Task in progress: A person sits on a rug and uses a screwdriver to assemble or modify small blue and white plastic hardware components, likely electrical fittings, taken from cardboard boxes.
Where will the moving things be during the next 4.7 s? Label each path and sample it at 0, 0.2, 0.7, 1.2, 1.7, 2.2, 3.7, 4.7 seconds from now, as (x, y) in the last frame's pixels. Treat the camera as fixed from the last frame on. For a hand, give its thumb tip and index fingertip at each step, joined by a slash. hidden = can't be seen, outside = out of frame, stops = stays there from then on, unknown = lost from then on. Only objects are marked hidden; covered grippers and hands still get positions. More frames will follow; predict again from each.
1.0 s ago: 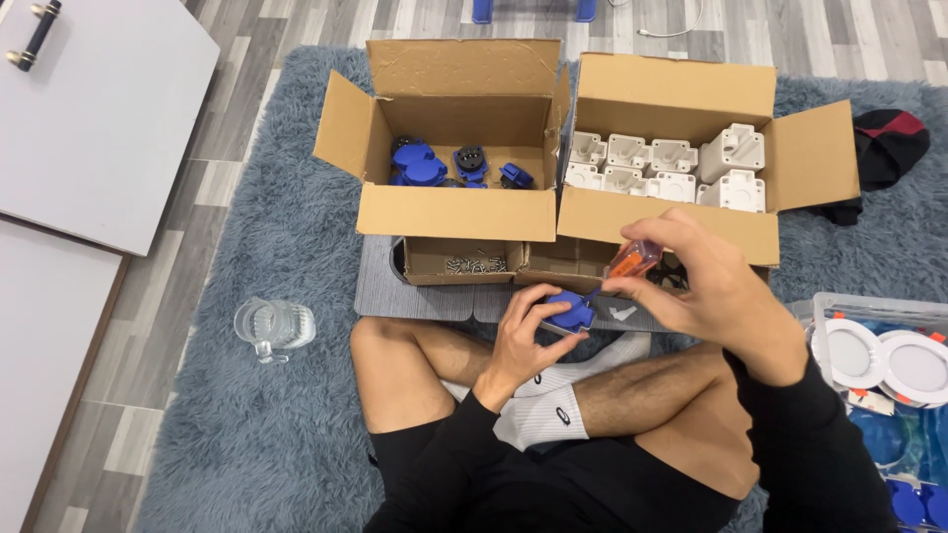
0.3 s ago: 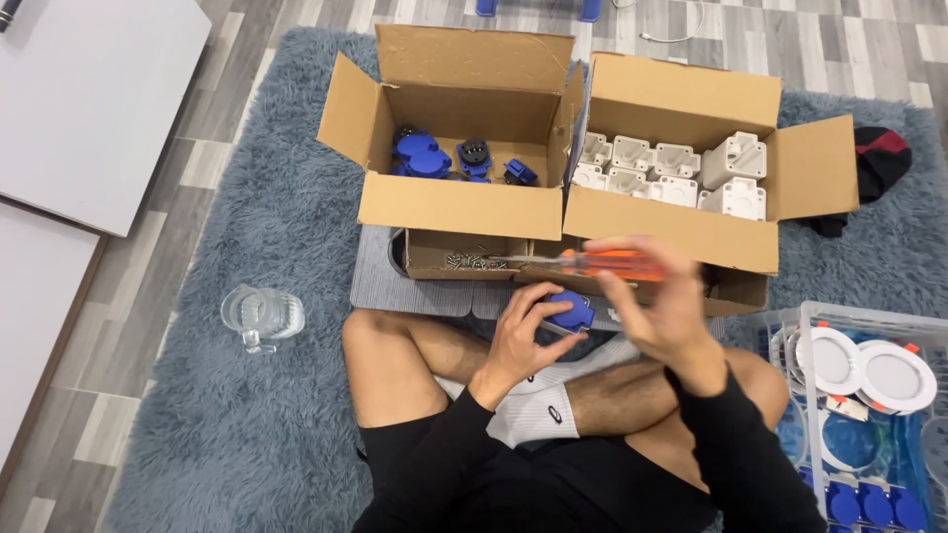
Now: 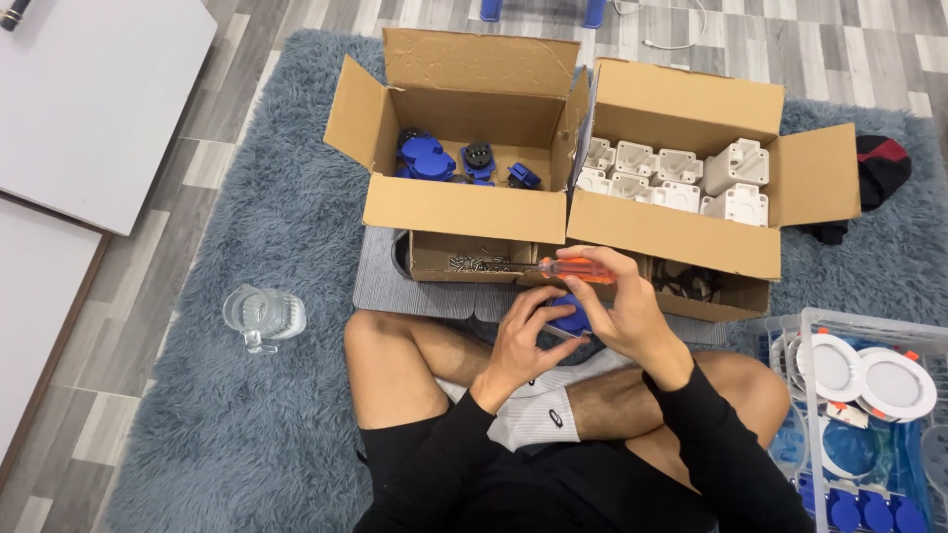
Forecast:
orange-handled screwdriver: (560, 268) (573, 267) (629, 278) (640, 286) (650, 285) (663, 309) (712, 321) (653, 312)
small metal screw: hidden hidden (504, 247) (500, 260) (510, 256) (509, 277) hidden hidden
left hand: (584, 336)/(574, 309) (584, 336)/(573, 308) (580, 344)/(561, 305) (510, 270)/(497, 238) (500, 255)/(502, 246) (500, 285)/(500, 276) (584, 349)/(574, 303) (587, 335)/(580, 304)
right hand: (565, 277)/(584, 249) (580, 275)/(604, 248) (655, 289)/(694, 279) (669, 300)/(710, 290) (678, 298)/(722, 288) (702, 325)/(737, 309) (715, 331)/(788, 288) (658, 328)/(688, 279)

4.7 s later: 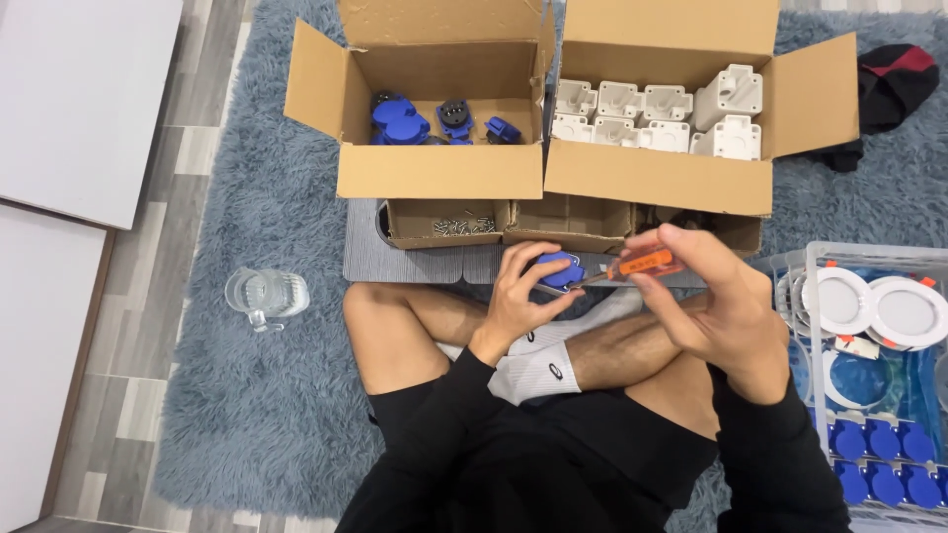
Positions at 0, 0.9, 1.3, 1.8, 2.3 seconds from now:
orange-handled screwdriver: (631, 265) (623, 280) (637, 273) (619, 284) (632, 269)
right hand: (639, 280)/(663, 227) (647, 307)/(642, 232) (599, 252)/(658, 216) (642, 317)/(630, 221) (582, 267)/(641, 210)

